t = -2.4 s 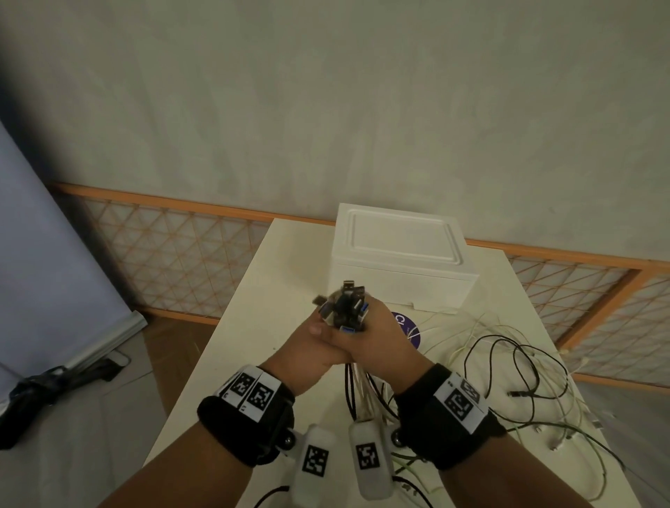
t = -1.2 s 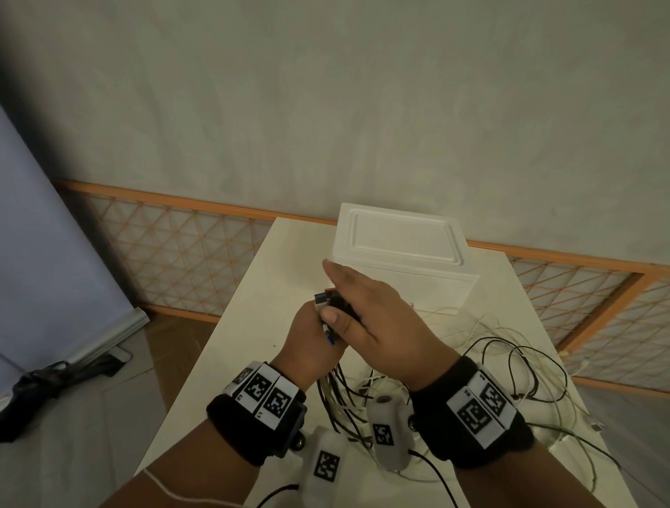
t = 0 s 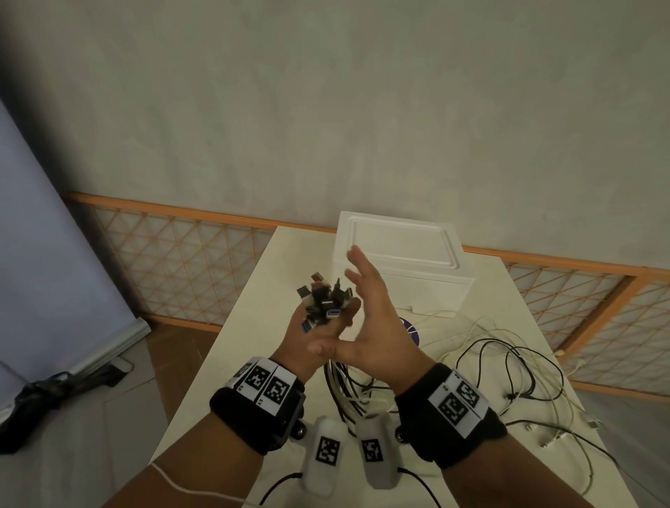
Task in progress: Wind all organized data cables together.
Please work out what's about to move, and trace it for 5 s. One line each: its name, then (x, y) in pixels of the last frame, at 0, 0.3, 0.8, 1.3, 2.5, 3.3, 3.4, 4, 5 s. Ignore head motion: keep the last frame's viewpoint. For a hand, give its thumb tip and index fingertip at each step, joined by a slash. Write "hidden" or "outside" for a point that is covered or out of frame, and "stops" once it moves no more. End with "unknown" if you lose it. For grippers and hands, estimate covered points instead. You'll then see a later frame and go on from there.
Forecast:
bundle of black and white data cables: (330, 340) (330, 348) (334, 340) (321, 348) (330, 309) (311, 221) (326, 204) (360, 235) (366, 249)
left hand: (368, 285)/(342, 252) (355, 300)/(351, 295) unknown
right hand: (311, 345)/(349, 250) (315, 356)/(319, 297) (321, 344)/(331, 352) (319, 355)/(328, 362) (342, 306)/(340, 305) (317, 224)/(306, 214) (339, 204)/(329, 194) unknown

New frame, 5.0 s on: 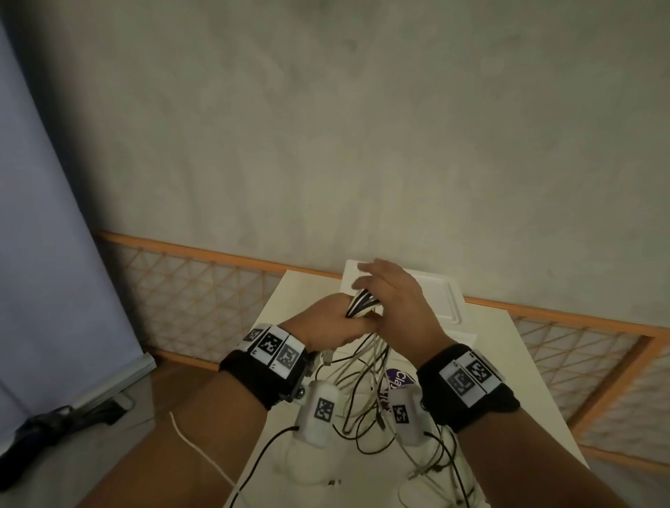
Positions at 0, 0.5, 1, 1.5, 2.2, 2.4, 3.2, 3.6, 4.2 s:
bundle of black and white data cables: (361, 309) (365, 323) (363, 391) (352, 354) (358, 330) (356, 332) (355, 334) (358, 332) (358, 393)
left hand: (379, 323)/(361, 333) (358, 345)/(343, 347) (332, 336)/(331, 337) (334, 354)/(334, 357) (343, 293)/(363, 307) (345, 293)/(358, 303) (347, 297)/(360, 312) (344, 291)/(371, 311) (360, 313)/(358, 323)
right hand: (373, 316)/(354, 284) (377, 319)/(373, 319) (357, 343)/(348, 310) (362, 361)/(362, 360) (368, 331)/(369, 334) (363, 333)/(362, 333) (356, 331)/(355, 322) (357, 333)/(354, 318) (355, 356)/(357, 360)

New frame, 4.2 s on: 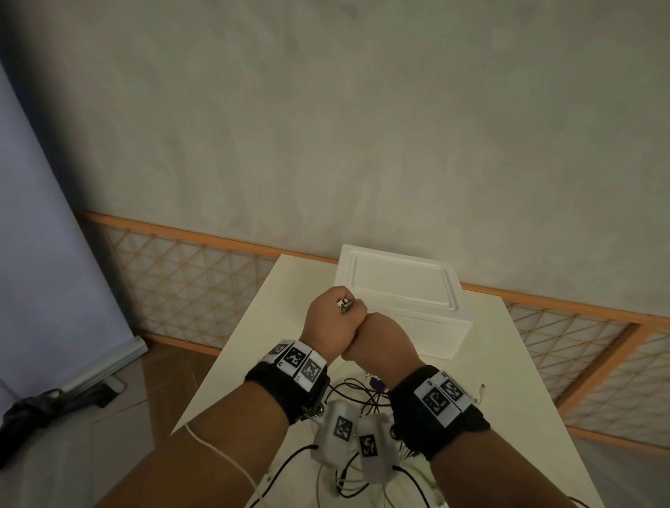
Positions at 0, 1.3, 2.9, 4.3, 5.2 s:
bundle of black and white data cables: (356, 382) (381, 335) (367, 346) (358, 358) (334, 301)
left hand: (359, 301)/(357, 311) (334, 315)/(327, 317) (379, 373)/(426, 322) (361, 389)/(353, 308) (295, 287)/(295, 289)
right hand: (353, 344)/(355, 348) (386, 341)/(397, 342) (355, 374)/(352, 356) (401, 386)/(382, 368) (409, 448)/(405, 412)

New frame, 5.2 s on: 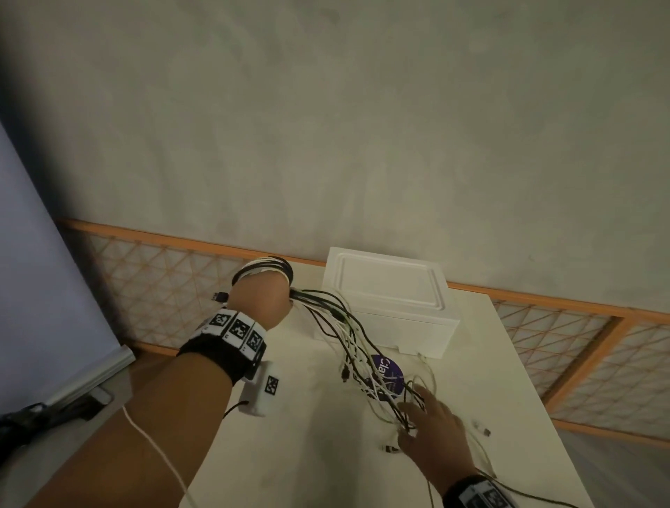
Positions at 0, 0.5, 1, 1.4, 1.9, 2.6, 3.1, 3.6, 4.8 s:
bundle of black and white data cables: (319, 304) (309, 283) (292, 291) (271, 284) (349, 306) (252, 260) (315, 259) (333, 307) (350, 326)
left hand: (279, 291)/(279, 293) (268, 276)/(267, 275) (248, 284)/(247, 285) (226, 280)/(221, 282) (347, 318)/(344, 326) (223, 260)/(226, 264) (310, 273)/(313, 276) (325, 303)/(315, 303) (387, 350)/(403, 330)
right hand: (397, 449)/(392, 413) (374, 397)/(394, 395) (401, 402)/(389, 398) (416, 404)/(417, 396) (358, 309)/(356, 311) (425, 411)/(435, 411) (326, 315)/(355, 246) (345, 319)/(352, 322) (349, 352)/(345, 339)

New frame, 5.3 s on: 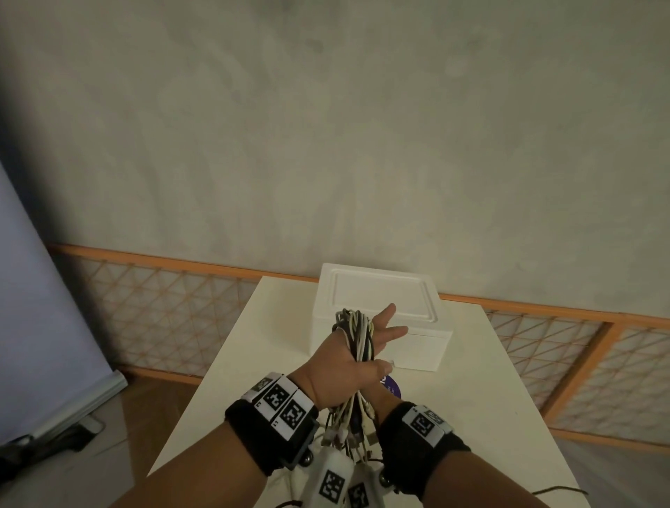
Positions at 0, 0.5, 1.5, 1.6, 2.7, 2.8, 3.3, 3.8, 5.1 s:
bundle of black and white data cables: (356, 340) (350, 341) (338, 334) (337, 335) (332, 337) (333, 336) (301, 328) (293, 327) (361, 386)
left hand: (394, 365)/(408, 323) (375, 357)/(382, 310) (343, 378)/(335, 355) (337, 371)/(325, 371) (341, 376)/(328, 371) (340, 374)/(328, 373) (302, 350)/(294, 353) (296, 340)/(290, 344) (367, 431)/(370, 430)

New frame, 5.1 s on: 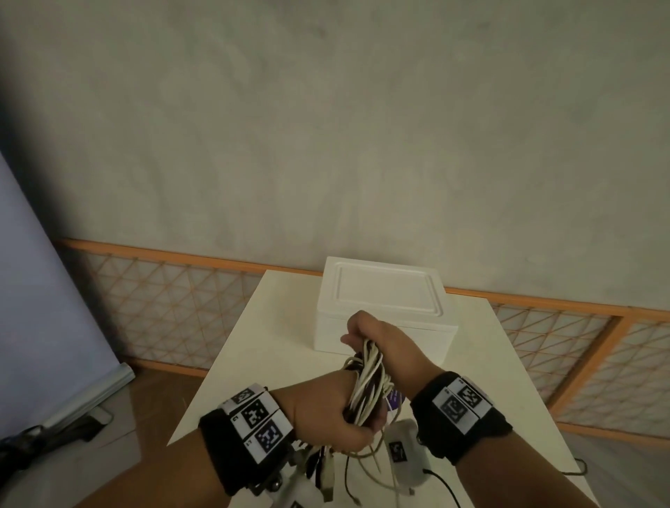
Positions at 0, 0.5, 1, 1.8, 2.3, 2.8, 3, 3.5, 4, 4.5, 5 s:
bundle of black and white data cables: (366, 382) (361, 358) (359, 363) (343, 357) (343, 376) (343, 378) (342, 382) (322, 383) (324, 373) (329, 413) (325, 369)
left hand: (373, 428)/(376, 427) (386, 393)/(385, 391) (376, 414)/(372, 385) (360, 362)/(361, 372) (337, 368)/(341, 365) (331, 371)/(338, 355) (320, 352)/(311, 359) (329, 418)/(310, 413) (309, 413)/(303, 410) (325, 390)/(335, 401) (301, 332)/(315, 347)

